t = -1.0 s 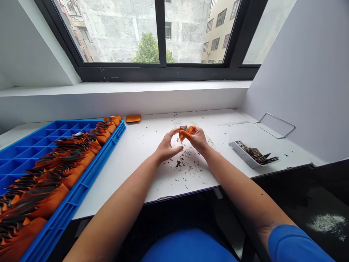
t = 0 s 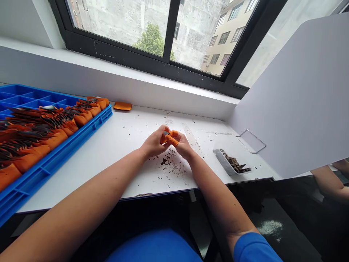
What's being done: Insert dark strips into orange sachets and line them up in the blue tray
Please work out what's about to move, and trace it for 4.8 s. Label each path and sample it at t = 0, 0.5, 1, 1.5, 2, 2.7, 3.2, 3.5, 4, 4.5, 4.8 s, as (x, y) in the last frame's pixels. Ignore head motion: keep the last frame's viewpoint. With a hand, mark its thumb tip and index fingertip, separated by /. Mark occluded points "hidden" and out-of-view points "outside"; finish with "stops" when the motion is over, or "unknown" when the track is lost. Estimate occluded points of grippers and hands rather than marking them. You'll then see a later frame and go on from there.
orange sachet: (167, 137) (167, 137) (171, 140) (170, 140) (165, 136) (163, 135) (163, 135) (163, 134) (167, 135) (169, 129) (168, 132)
left hand: (171, 142)/(170, 135) (172, 142)/(168, 131) (170, 145)/(175, 136) (172, 145)/(170, 140) (172, 141)/(167, 136) (170, 140)/(166, 134) (169, 140)/(169, 131) (169, 140)/(169, 129) (173, 142)/(172, 127) (167, 138)/(168, 122) (169, 141)/(164, 124)
right hand: (166, 136)/(168, 140) (169, 136)/(171, 136) (170, 143)/(171, 141) (169, 140)/(175, 141) (170, 133)/(172, 135) (173, 130)/(173, 130) (172, 131)/(172, 130) (172, 131)/(170, 131) (171, 135)/(163, 138) unknown

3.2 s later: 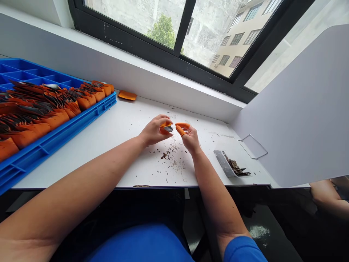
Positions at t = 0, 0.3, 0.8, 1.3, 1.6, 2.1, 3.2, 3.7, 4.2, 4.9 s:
orange sachet: (166, 129) (166, 128) (170, 130) (173, 124) (172, 127) (176, 126) (173, 132) (165, 130) (168, 132) (167, 132)
left hand: (171, 135)/(172, 126) (171, 135)/(172, 124) (175, 137)/(176, 122) (169, 133)/(173, 116) (171, 136)/(168, 118) (173, 128)/(171, 122) (172, 141)/(176, 124) (171, 137)/(164, 127) (175, 140)/(168, 131) (174, 141)/(168, 130)
right hand: (176, 126)/(175, 125) (176, 126)/(174, 125) (175, 129)/(165, 132) unknown

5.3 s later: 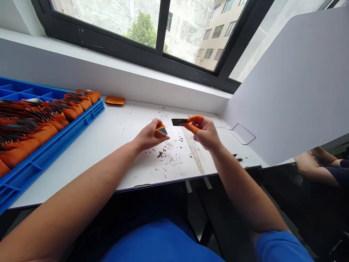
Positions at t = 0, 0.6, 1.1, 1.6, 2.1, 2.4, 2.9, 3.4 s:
orange sachet: (161, 132) (158, 124) (157, 126) (160, 126) (150, 123) (158, 127) (162, 123) (25, 69)
dark strip: (180, 122) (169, 126) (160, 126) hidden hidden hidden hidden hidden
left hand: (169, 137)/(161, 128) (169, 131)/(158, 112) (164, 131)/(159, 118) (165, 133)/(160, 123) (166, 123)/(153, 123) (171, 129)/(160, 123) (159, 118)/(159, 120) (14, 60)/(5, 63)
right hand: (185, 123)/(187, 122) (170, 128)/(177, 126) (161, 130)/(160, 129) (160, 134)/(159, 128) (165, 133)/(163, 127) (160, 137)/(164, 138) (165, 131)/(165, 127) (160, 136)/(158, 133)

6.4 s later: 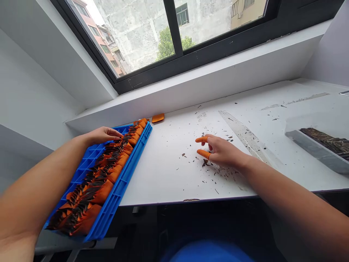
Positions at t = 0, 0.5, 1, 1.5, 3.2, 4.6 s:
stack of orange sachets: (158, 118) (158, 118) (161, 114) (158, 116) (170, 120) (170, 121)
right hand: (199, 150)/(196, 143) (199, 152)/(197, 146) (197, 149)/(192, 143) (196, 152)/(190, 146) (196, 149)/(192, 143) (198, 151)/(193, 144)

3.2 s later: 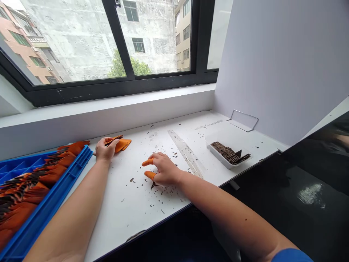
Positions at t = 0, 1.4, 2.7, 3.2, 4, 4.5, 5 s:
orange sachet: hidden hidden hidden (117, 145) (149, 162) (158, 163) (153, 164)
left hand: (117, 139)/(113, 141) (127, 145)/(113, 140) (121, 141)/(118, 141) (121, 141)/(122, 142) (150, 155)/(151, 158) (153, 160)/(155, 150) (160, 176)/(160, 149)
right hand: (145, 174)/(142, 167) (148, 175)/(142, 168) (146, 170)/(141, 169) (146, 169)/(142, 166) (151, 162)/(154, 157) (149, 162)/(163, 164) (145, 169)/(156, 169)

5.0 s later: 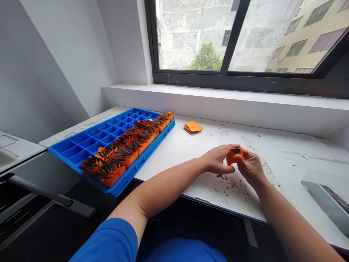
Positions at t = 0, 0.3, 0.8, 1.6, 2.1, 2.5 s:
orange sachet: (233, 156) (235, 159) (234, 156) (227, 151) (234, 156) (232, 158)
left hand: (234, 170)/(243, 147) (234, 172)/(246, 150) (241, 169)/(238, 149) (233, 159)/(226, 150) (227, 161)/(230, 150) (228, 161)/(237, 154)
right hand: (235, 156)/(233, 162) (243, 156)/(232, 164) (242, 148)/(233, 158) (231, 148)/(229, 153) (230, 159)/(228, 156) (229, 163)/(231, 163)

